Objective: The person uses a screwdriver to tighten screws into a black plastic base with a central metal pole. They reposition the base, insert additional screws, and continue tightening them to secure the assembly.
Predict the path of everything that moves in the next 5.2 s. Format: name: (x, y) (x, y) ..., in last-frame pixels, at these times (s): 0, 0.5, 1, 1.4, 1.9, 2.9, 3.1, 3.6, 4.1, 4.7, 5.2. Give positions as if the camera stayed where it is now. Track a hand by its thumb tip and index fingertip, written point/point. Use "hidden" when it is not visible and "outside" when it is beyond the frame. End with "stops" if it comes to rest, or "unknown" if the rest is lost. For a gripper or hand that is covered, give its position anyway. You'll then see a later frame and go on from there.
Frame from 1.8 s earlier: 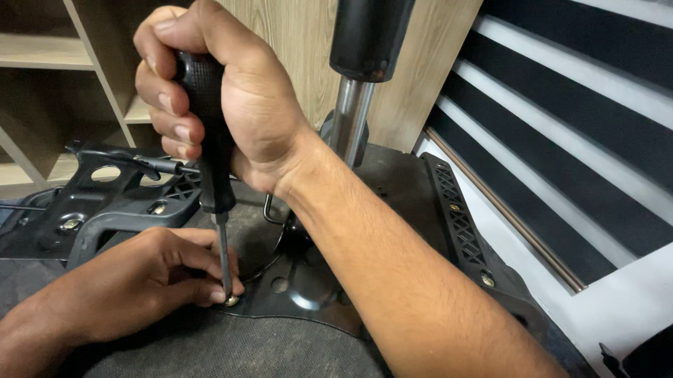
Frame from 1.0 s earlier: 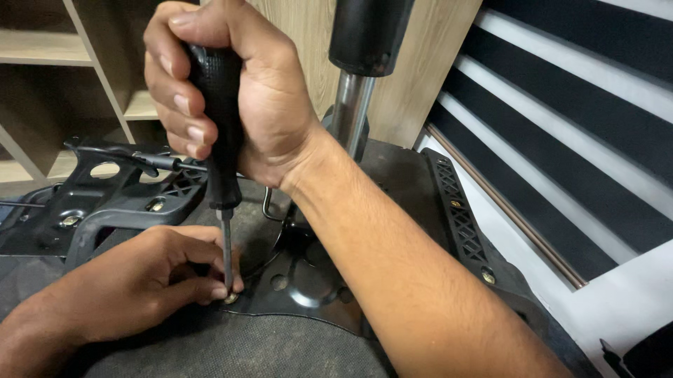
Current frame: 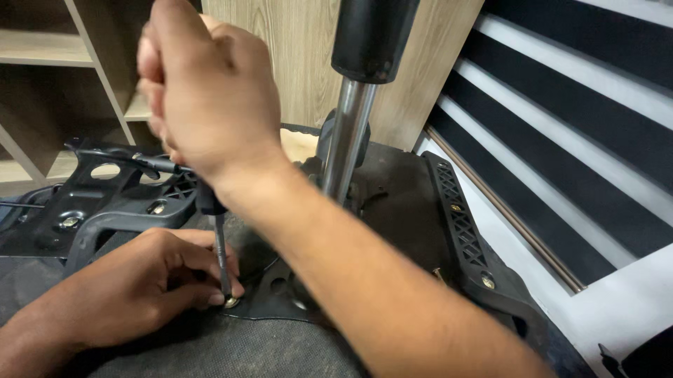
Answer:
black-handled screwdriver: (210, 191) (191, 175) (230, 212) (201, 178) (189, 182) (179, 188) (183, 188) (191, 186) (200, 191) (210, 188) (233, 187)
left hand: (219, 305)/(236, 299) (224, 301)/(235, 296) (229, 305)/(242, 302) (230, 303)/(239, 297) (224, 302)/(234, 295) (229, 314)/(242, 308) (231, 311)/(239, 306) (224, 309)/(237, 307) (247, 286)/(245, 283) (240, 173)/(245, 189) (263, 196)/(238, 215)
right hand: outside/(158, 86) (109, 6)/(125, 93) (197, 12)/(186, 73) (119, 60)/(122, 61) (158, 129)/(103, 44) (128, 167)/(93, 72) (127, 148)/(103, 64) (140, 135)/(110, 55) (114, 124)/(107, 62) (133, 109)/(143, 73) (222, 62)/(186, 72)

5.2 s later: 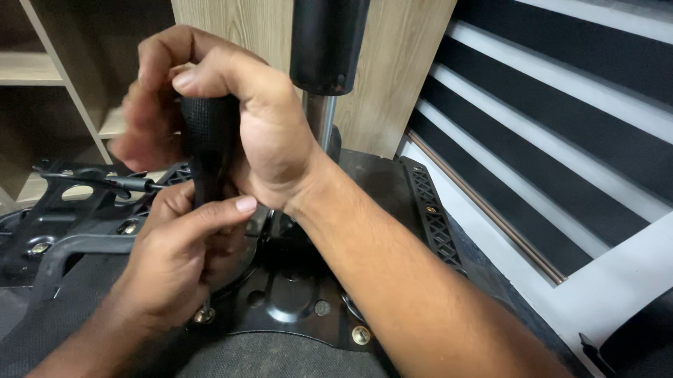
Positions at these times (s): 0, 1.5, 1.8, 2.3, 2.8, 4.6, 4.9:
black-handled screwdriver: (208, 184) outside outside stops
office chair seat with metal pole: (294, 247) (294, 247) (294, 247) (294, 247) (294, 247) (294, 247) (311, 231)
bunch of loose screws: hidden (402, 287) (402, 287) (402, 287) (381, 290) hidden hidden
left hand: (244, 201)/(221, 220) (306, 243)/(293, 202) (306, 245)/(290, 203) (309, 247)/(303, 210) (326, 269)/(310, 254) (225, 228)/(209, 225) (153, 214)/(136, 207)
right hand: (199, 79)/(166, 88) outside outside (594, 277)/(591, 265) (406, 309)/(372, 276) (652, 299)/(662, 280) (470, 288)/(488, 266)

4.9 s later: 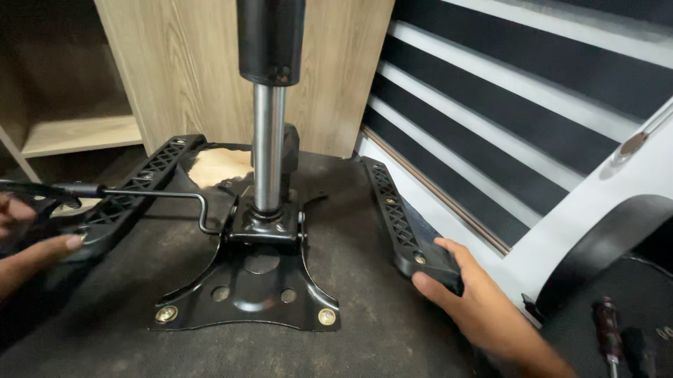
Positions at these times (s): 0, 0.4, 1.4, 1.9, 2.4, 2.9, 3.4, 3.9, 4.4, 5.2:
office chair seat with metal pole: (263, 237) (255, 232) (257, 247) (255, 240) (283, 231) (270, 230) (224, 251) (264, 334) (263, 274) (212, 299)
left hand: (82, 241)/(59, 236) (81, 230)/(54, 218) (207, 71)/(198, 84) (197, 21)/(190, 30) outside outside outside outside outside (309, 51)/(261, 53)
right hand: (424, 273)/(439, 250) (407, 261)/(413, 245) (425, 222)/(414, 196) (458, 275)/(449, 251) (513, 310)/(502, 269) (477, 355)/(492, 307) outside/(388, 373) outside outside outside/(243, 367)

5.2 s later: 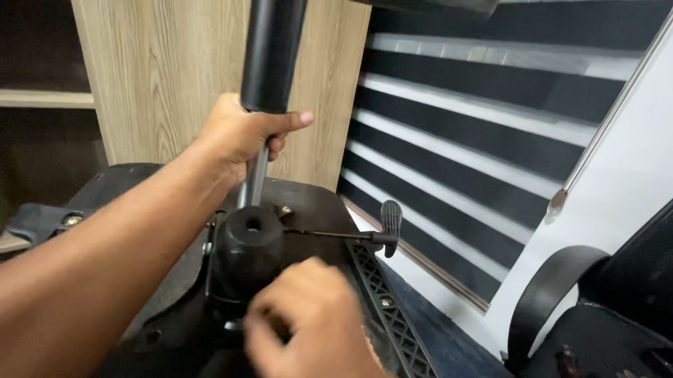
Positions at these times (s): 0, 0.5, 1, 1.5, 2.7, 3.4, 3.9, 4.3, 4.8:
office chair seat with metal pole: (242, 262) (245, 265) (260, 272) (258, 276) (272, 304) stops
left hand: (307, 119)/(279, 120) (311, 134)/(286, 135) (316, 137)/(289, 136) (292, 135)/(273, 139) (181, 344)/(203, 297) (188, 354)/(182, 333) (180, 352)/(180, 334) (183, 353)/(183, 335) (223, 333)/(208, 273)
right hand: (251, 326)/(259, 311) (284, 310)/(303, 242) (274, 319)/(264, 270) (276, 333)/(265, 288) (345, 346)/(333, 308) (342, 351)/(330, 317) (339, 353)/(329, 318) (341, 354)/(331, 316) (392, 305)/(388, 289)

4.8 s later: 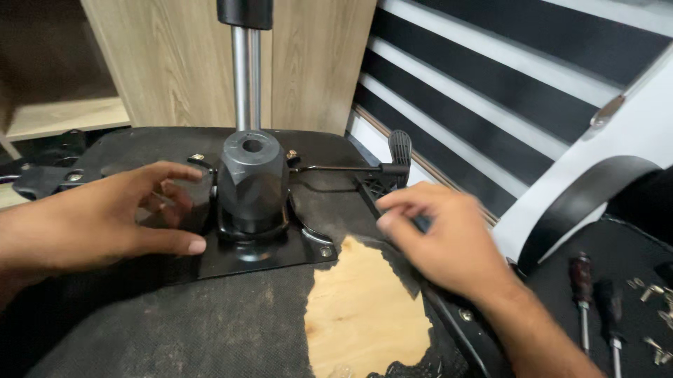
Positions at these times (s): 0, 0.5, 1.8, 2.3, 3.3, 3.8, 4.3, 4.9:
left hand: (205, 250)/(184, 187) (210, 259)/(201, 188) (216, 264)/(223, 199) (213, 260)/(220, 197) (208, 260)/(217, 196) (208, 263)/(211, 197) (200, 260)/(207, 194) (163, 284)/(167, 246)
right hand: (391, 221)/(388, 204) outside (621, 296)/(631, 293) (630, 294)/(633, 292) (667, 312)/(666, 303) (667, 351)/(662, 339) (614, 357)/(619, 343) (481, 249)/(478, 231)

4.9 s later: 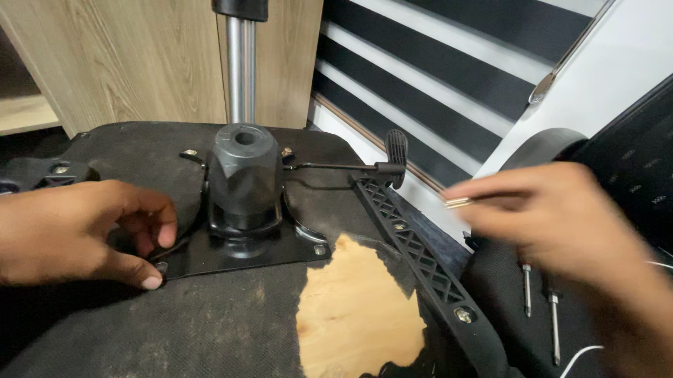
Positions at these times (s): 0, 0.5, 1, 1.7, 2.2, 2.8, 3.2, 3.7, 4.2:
silver screw: (457, 203) (196, 281) (209, 283) (152, 249) (147, 260) (147, 261) (152, 263) stops
silver screw: hidden (238, 294) (265, 271) stops
silver screw: hidden (217, 302) (227, 288) stops
metal washer: hidden (239, 281) (243, 276) (200, 250) (151, 264) (151, 268) (151, 268) (151, 268) hidden
left hand: (161, 286)/(158, 247) (184, 312)/(194, 273) (203, 288)/(205, 283) (149, 264)/(143, 256) (132, 263)/(130, 264) (136, 259)/(132, 266) (147, 258)/(140, 262) (156, 259)/(165, 260) (157, 271)/(153, 262)
right hand: (466, 221)/(461, 206) (222, 323)/(203, 282) (253, 270)/(242, 256) (201, 249)/(190, 231) (171, 267)/(150, 237) (169, 272)/(153, 233) (165, 280)/(150, 232) (391, 113)/(387, 115) (535, 226)/(556, 215)

